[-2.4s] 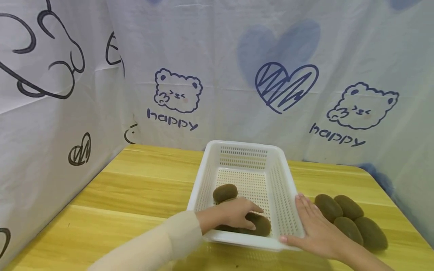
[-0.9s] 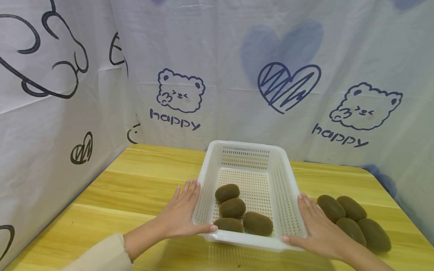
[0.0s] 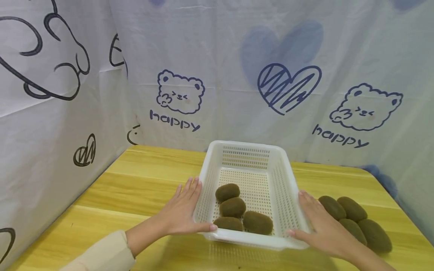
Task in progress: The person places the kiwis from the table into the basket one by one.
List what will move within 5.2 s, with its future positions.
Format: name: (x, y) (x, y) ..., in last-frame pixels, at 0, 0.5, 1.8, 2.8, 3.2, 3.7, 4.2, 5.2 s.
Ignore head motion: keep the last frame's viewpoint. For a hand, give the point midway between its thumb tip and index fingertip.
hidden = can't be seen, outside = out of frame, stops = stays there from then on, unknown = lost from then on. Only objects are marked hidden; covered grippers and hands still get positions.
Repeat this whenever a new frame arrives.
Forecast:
brown kiwi: (353, 230) (353, 230) (351, 235) (351, 235) (350, 235) (345, 223) (342, 209) (305, 188)
right hand: (289, 204) (312, 207) (343, 226) (344, 230) (344, 228) (343, 220) (338, 206) (303, 185)

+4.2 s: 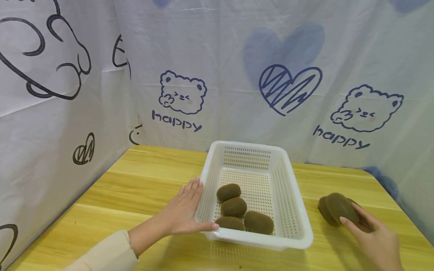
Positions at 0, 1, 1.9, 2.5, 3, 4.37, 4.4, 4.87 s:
brown kiwi: (342, 209) (306, 187) (262, 188) (260, 202) (264, 205) stops
right hand: (339, 206) (304, 185) (261, 184) (256, 198) (258, 193) (307, 185) (308, 186) (317, 195)

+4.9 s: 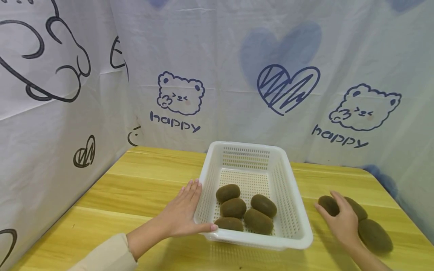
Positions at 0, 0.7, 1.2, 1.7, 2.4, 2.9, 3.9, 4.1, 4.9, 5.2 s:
brown kiwi: (329, 205) (330, 208) (327, 207) (326, 206) (323, 196) (316, 185) (282, 171) (274, 170) (264, 188) (263, 193)
right hand: (316, 194) (323, 199) (321, 202) (319, 202) (317, 191) (311, 182) (279, 168) (272, 168) (261, 184) (261, 188)

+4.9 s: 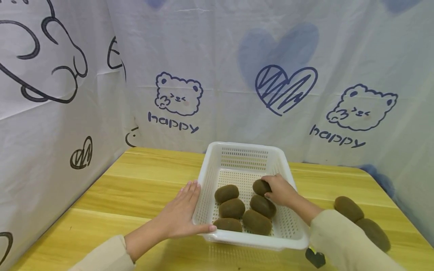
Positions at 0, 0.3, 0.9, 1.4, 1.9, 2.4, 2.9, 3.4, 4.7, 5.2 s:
right hand: (259, 184) (260, 188) (265, 177) (285, 176) (307, 184) (329, 195) (344, 204) (359, 216) (365, 227) (365, 219)

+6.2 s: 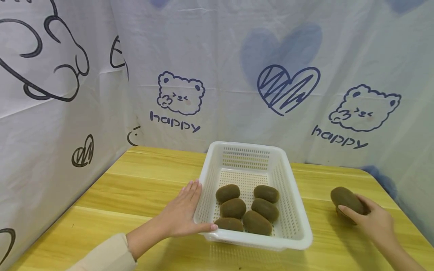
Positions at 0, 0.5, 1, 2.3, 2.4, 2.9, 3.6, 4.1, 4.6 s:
brown kiwi: (347, 202) (324, 184) (301, 176) (252, 190) (252, 190) (248, 193) stops
right hand: (339, 195) (317, 181) (295, 173) (248, 186) (248, 186) (250, 183) (275, 172) (297, 176) (319, 182)

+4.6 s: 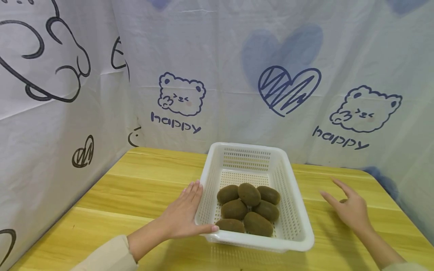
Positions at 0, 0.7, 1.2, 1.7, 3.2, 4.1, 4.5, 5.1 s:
brown kiwi: (344, 202) (344, 202) (344, 202) (350, 213) (343, 195) (306, 176) (284, 177) hidden
right hand: (320, 183) (336, 191) (342, 199) (343, 203) (335, 186) (297, 170) (277, 173) unknown

